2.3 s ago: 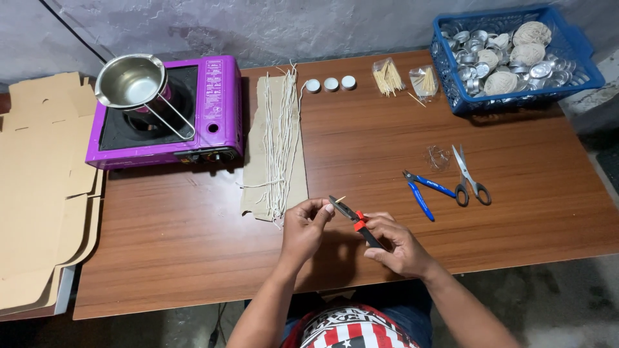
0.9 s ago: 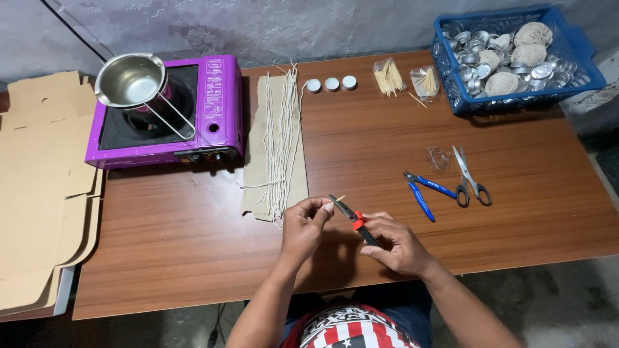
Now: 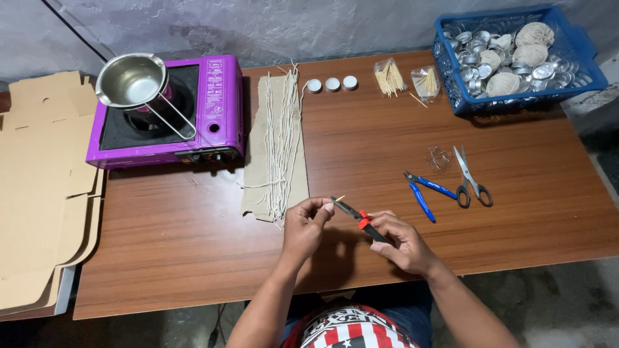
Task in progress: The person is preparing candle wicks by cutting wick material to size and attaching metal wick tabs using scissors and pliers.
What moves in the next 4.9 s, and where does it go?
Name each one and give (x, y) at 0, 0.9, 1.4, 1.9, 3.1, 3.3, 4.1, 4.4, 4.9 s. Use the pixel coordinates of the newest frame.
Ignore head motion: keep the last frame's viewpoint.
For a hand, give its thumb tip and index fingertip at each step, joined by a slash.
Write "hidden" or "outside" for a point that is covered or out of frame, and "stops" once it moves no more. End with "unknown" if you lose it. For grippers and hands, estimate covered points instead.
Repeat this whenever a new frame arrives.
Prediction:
red and black pliers: (363, 220) (526, 169) (519, 167) stops
toothpick wick holder: (337, 201) (313, 194) (319, 198) (326, 206) (334, 197) (334, 199) (335, 202) (335, 204) (334, 208)
short wick piece: hidden (318, 223) (318, 223) (318, 223) (321, 219) (320, 205) (323, 201) (324, 202) (325, 208)
left hand: (332, 206)/(334, 203) (306, 200)/(309, 194) (311, 203)/(313, 203) (318, 210)/(318, 202) (314, 216)/(315, 216) (317, 207)/(317, 201) (321, 203)/(322, 200) (321, 204)/(323, 202) (319, 209)/(320, 206)
right hand: (370, 247)/(377, 247) (521, 178)/(526, 182) (468, 165)/(469, 165) (334, 205)/(330, 204) (344, 199)/(343, 198) (343, 202)/(343, 201) (344, 202)/(344, 202) stops

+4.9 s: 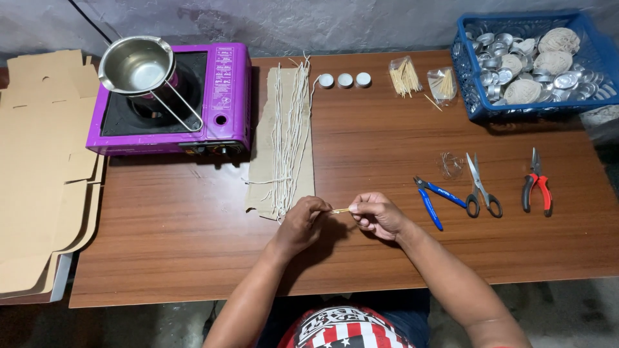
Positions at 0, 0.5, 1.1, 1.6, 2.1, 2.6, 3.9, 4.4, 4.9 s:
left hand: (327, 211)/(329, 209) (329, 210)/(317, 204) (331, 214)/(312, 205) (332, 214)/(312, 205) (327, 206)/(326, 199) (330, 211)/(332, 208) (334, 220)/(332, 217) (333, 218)/(333, 215) (335, 225)/(337, 222)
right hand: (352, 208)/(353, 209) (350, 210)/(353, 211) (347, 215)/(348, 215) (344, 216)/(346, 217) (350, 209)/(351, 209) (349, 212)/(346, 210) (348, 222)/(345, 217) (348, 219)/(345, 215) (343, 216)/(340, 217)

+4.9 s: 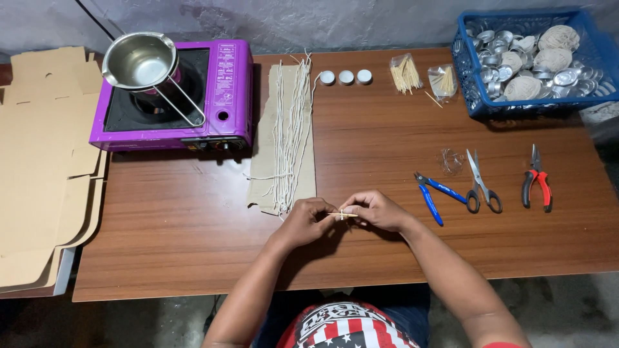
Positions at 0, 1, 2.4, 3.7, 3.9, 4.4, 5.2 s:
toothpick wick holder: (343, 215) (344, 215) (339, 203) (322, 187) (323, 187) (321, 189) (320, 192)
short wick piece: (341, 215) (342, 216) (335, 204) (316, 189) stops
empty aluminium tealight cup: hidden hidden hidden hidden (513, 65) (503, 77) (331, 116)
left hand: (336, 219)/(337, 216) (338, 219)/(340, 217) (326, 210)/(330, 204) (308, 194)/(312, 184) (309, 195)/(312, 186) (310, 199)/(310, 186) (311, 196)/(312, 192)
right hand: (343, 210)/(340, 211) (346, 212)/(343, 210) (350, 205)/(347, 204) (507, 76)/(504, 79) (522, 67)/(522, 68) (500, 75)/(510, 75) (327, 128)/(333, 98)

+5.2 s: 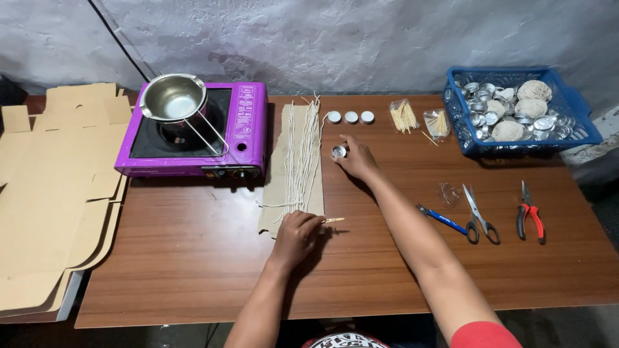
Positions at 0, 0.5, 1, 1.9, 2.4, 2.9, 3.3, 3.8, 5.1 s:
toothpick wick holder: (332, 220) (330, 217) (328, 213) (334, 147) (332, 147) (334, 147) stops
short wick piece: (327, 221) (324, 218) (325, 214) (333, 149) (332, 149) (335, 148) stops
white wick string: (281, 205) (281, 205) (281, 205) (281, 205) (281, 205) (281, 205) (281, 205) (294, 218) (291, 218)
left hand: (321, 224)/(323, 220) (318, 222)/(321, 218) (318, 218)/(319, 214) (305, 210)/(299, 210) (305, 211)/(300, 211) (264, 212)/(266, 201) (280, 210)/(281, 208) (283, 213)/(284, 209) (282, 218)/(285, 214)
right hand: (334, 162)/(341, 136) (336, 166)/(335, 159) (333, 214)/(334, 212) (342, 148)/(340, 142) (340, 149)/(339, 141) (332, 155)/(336, 140) (337, 157)/(340, 137) (363, 190)/(360, 175) (488, 228)/(487, 217)

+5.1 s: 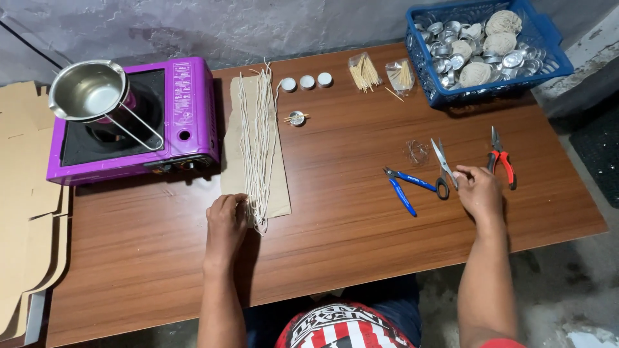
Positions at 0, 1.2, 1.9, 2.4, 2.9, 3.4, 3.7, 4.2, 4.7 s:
black-handled scissors: (446, 170) (447, 172) (393, 219) (324, 256) (320, 256) (316, 257) stops
white wick string: (252, 201) (258, 208) (280, 217) (295, 229) (298, 236) stops
left hand: (243, 203)/(245, 198) (260, 210)/(260, 202) (283, 223)/(283, 217) (298, 234)/(298, 229) (300, 239)/(301, 234) stops
right hand: (459, 179)/(457, 168) (450, 187)/(455, 173) (397, 238)/(389, 215) (326, 272)/(324, 268) (320, 271)/(319, 267) (317, 274)/(318, 270) (317, 273)/(317, 271) stops

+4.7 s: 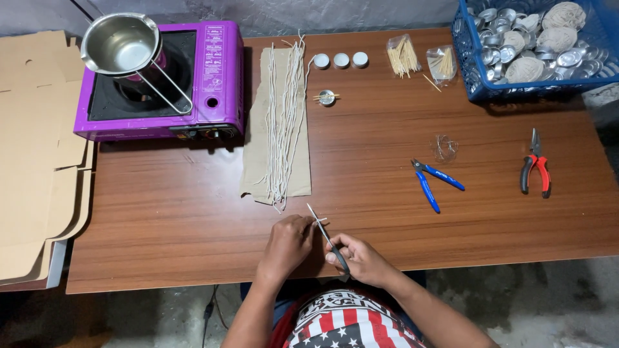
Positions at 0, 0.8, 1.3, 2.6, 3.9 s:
black-handled scissors: (331, 243) (331, 241) (335, 240) (565, 174) (557, 172)
white wick string: (316, 222) (315, 221) (309, 214) hidden (239, 207)
left hand: (313, 224)/(315, 221) (312, 223)/(314, 222) (307, 215)/(309, 213) (265, 171)/(270, 166) (300, 180)/(297, 183)
right hand: (327, 257)/(329, 253) (329, 254)/(326, 246) (333, 252)/(323, 224) (564, 187)/(562, 181) (506, 161)/(503, 157)

